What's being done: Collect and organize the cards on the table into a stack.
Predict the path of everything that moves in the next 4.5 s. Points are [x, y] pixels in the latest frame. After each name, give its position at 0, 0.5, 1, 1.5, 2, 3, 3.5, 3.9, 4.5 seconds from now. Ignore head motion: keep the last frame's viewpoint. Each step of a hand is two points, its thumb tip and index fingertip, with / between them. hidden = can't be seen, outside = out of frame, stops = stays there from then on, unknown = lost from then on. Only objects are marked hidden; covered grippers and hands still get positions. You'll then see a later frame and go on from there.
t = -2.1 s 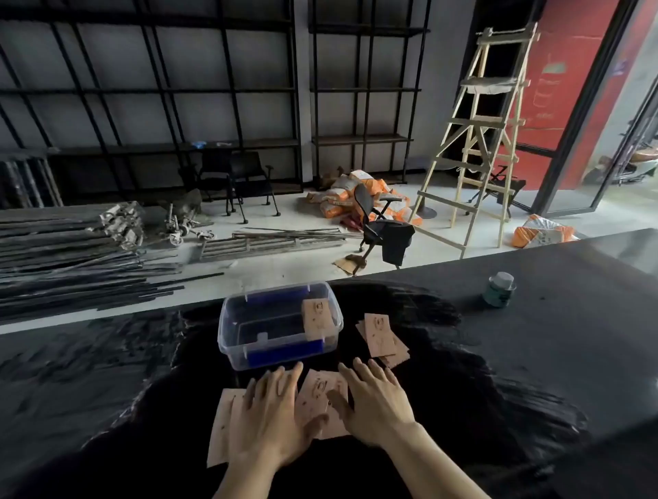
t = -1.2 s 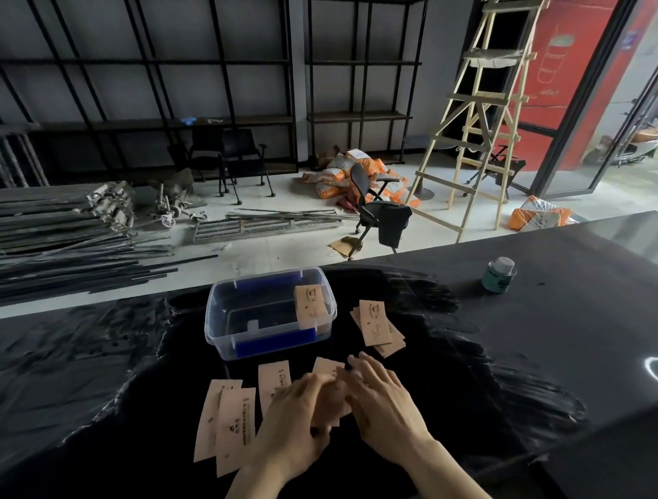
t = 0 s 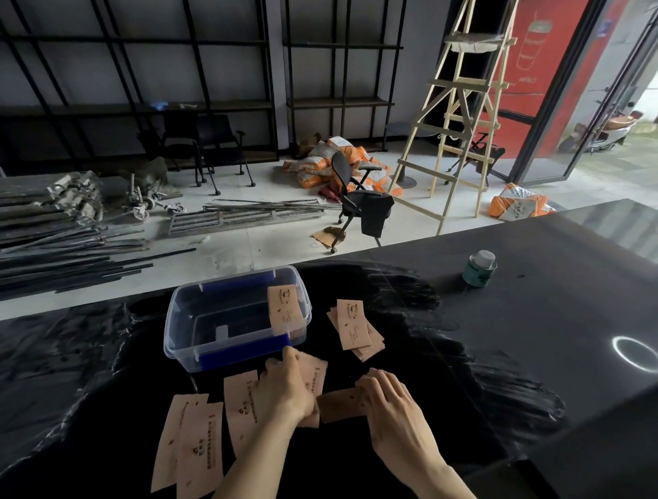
stack of brown cards: [344, 404] [330, 395] [304, 399] [307, 386] [267, 405] [249, 406] [258, 394] [258, 399] [346, 317]
left hand: [307, 392]/[297, 351] [324, 377]/[335, 363] [266, 399]/[246, 354] [308, 375]/[309, 356] [219, 422]/[175, 403] [193, 424]/[157, 413] [253, 381]/[261, 363] [250, 410]/[256, 365] [345, 332]/[335, 325]
right hand: [360, 406]/[356, 387] [340, 413]/[335, 364] [324, 414]/[319, 377] [310, 407]/[308, 354] [286, 409]/[274, 366] [276, 407]/[265, 371] [266, 398]/[261, 349] [267, 401]/[259, 355] [359, 326]/[358, 315]

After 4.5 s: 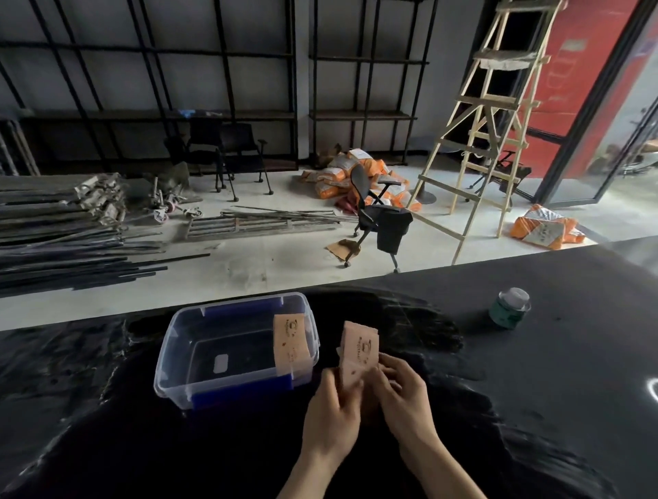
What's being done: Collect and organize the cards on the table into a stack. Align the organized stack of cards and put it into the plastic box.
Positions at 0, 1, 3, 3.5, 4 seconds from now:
stack of brown cards: [358, 360] [374, 367] [238, 452] [231, 453] [234, 442]
left hand: [356, 378]/[345, 367] [371, 374]/[355, 346] [228, 476]/[237, 421] [187, 422]/[206, 410] [189, 424]/[212, 413]
right hand: [372, 371]/[371, 358] [376, 380]/[384, 352] [287, 379]/[273, 377] [262, 408]/[254, 427] [269, 405]/[257, 425]

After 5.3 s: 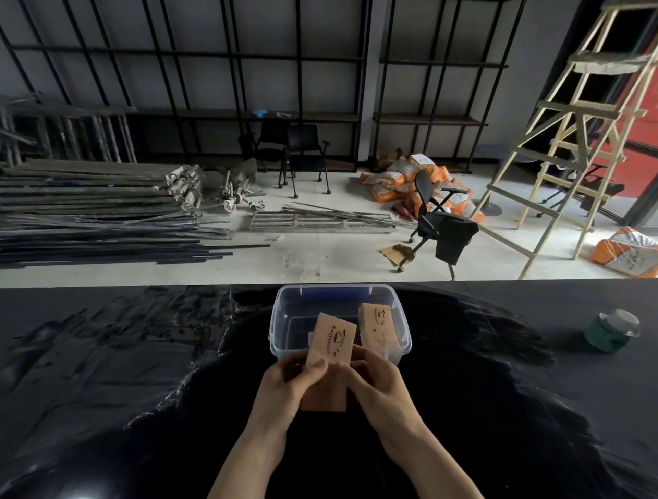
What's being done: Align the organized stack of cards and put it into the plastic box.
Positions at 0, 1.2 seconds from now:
stack of brown cards: [329, 362] [330, 344]
left hand: [327, 363]/[329, 361] [333, 335]/[318, 342]
right hand: [335, 364]/[337, 348] [426, 377]/[437, 345]

